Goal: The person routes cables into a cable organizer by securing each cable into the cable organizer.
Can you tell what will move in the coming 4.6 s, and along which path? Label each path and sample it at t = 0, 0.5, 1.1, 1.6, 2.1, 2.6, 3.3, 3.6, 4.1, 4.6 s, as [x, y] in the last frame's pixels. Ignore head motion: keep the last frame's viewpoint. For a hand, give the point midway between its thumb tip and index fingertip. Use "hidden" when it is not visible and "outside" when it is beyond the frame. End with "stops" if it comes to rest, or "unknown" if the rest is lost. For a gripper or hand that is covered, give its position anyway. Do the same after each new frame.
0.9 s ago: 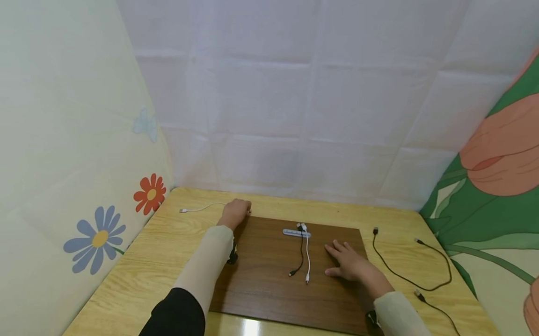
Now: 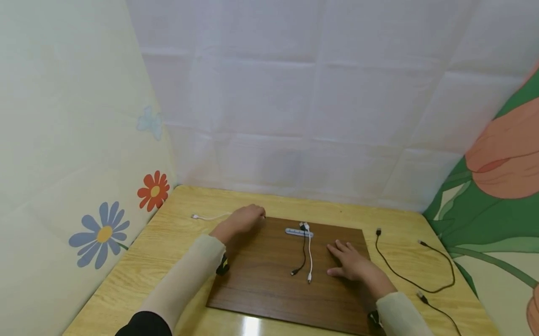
long white cable: [227, 215] [232, 223] [238, 232] [241, 239] [247, 245] [255, 253] [253, 257] [272, 262] [296, 260] [298, 257]
left hand: [265, 219] [267, 239] [272, 259] [273, 274] [277, 288] [288, 282] [304, 272] [311, 296] [310, 314] [302, 321]

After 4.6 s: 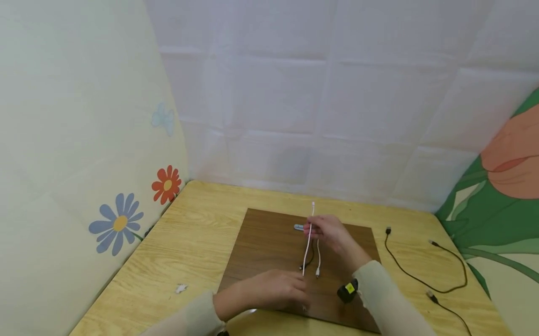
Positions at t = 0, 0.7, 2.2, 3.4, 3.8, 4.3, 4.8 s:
long white cable: [307, 252] [304, 250] [296, 255] stops
left hand: [310, 314] [303, 306] [289, 291] stops

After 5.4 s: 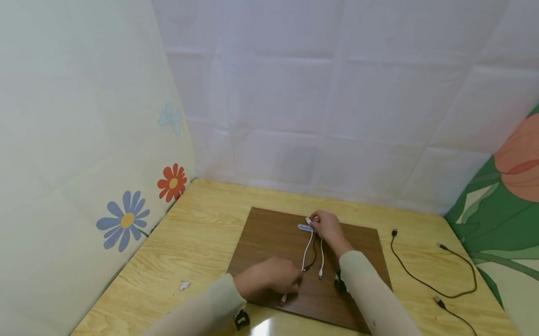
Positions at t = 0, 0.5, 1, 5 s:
right hand: [313, 223] [319, 221] [328, 222] unknown

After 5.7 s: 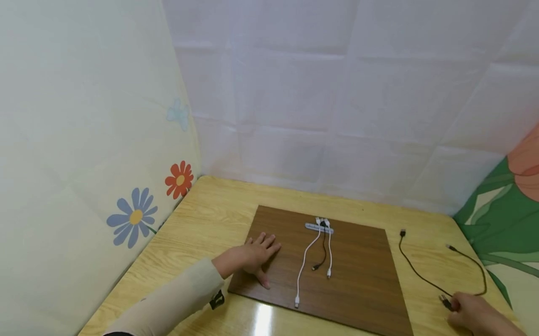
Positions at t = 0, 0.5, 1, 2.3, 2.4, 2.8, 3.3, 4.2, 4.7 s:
short black cable: hidden [438, 300] [421, 271] [351, 234] [346, 233] [324, 225] [317, 228] [305, 233] [303, 234]

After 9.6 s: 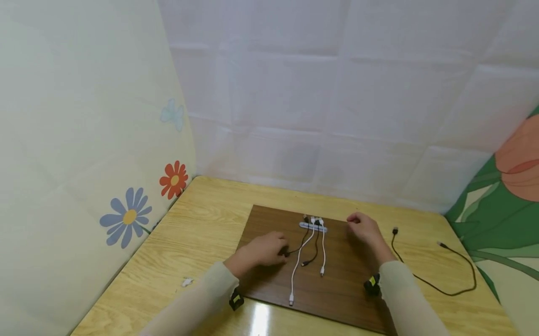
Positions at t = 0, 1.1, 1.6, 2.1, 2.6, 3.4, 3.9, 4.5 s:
long black cable: [450, 294] [454, 295] [453, 295] [454, 295] [450, 290] [401, 267] [377, 255] [355, 224]
right hand: [354, 224] [398, 237] [402, 242] [391, 238] [384, 226] [378, 207] [375, 182] [363, 159]

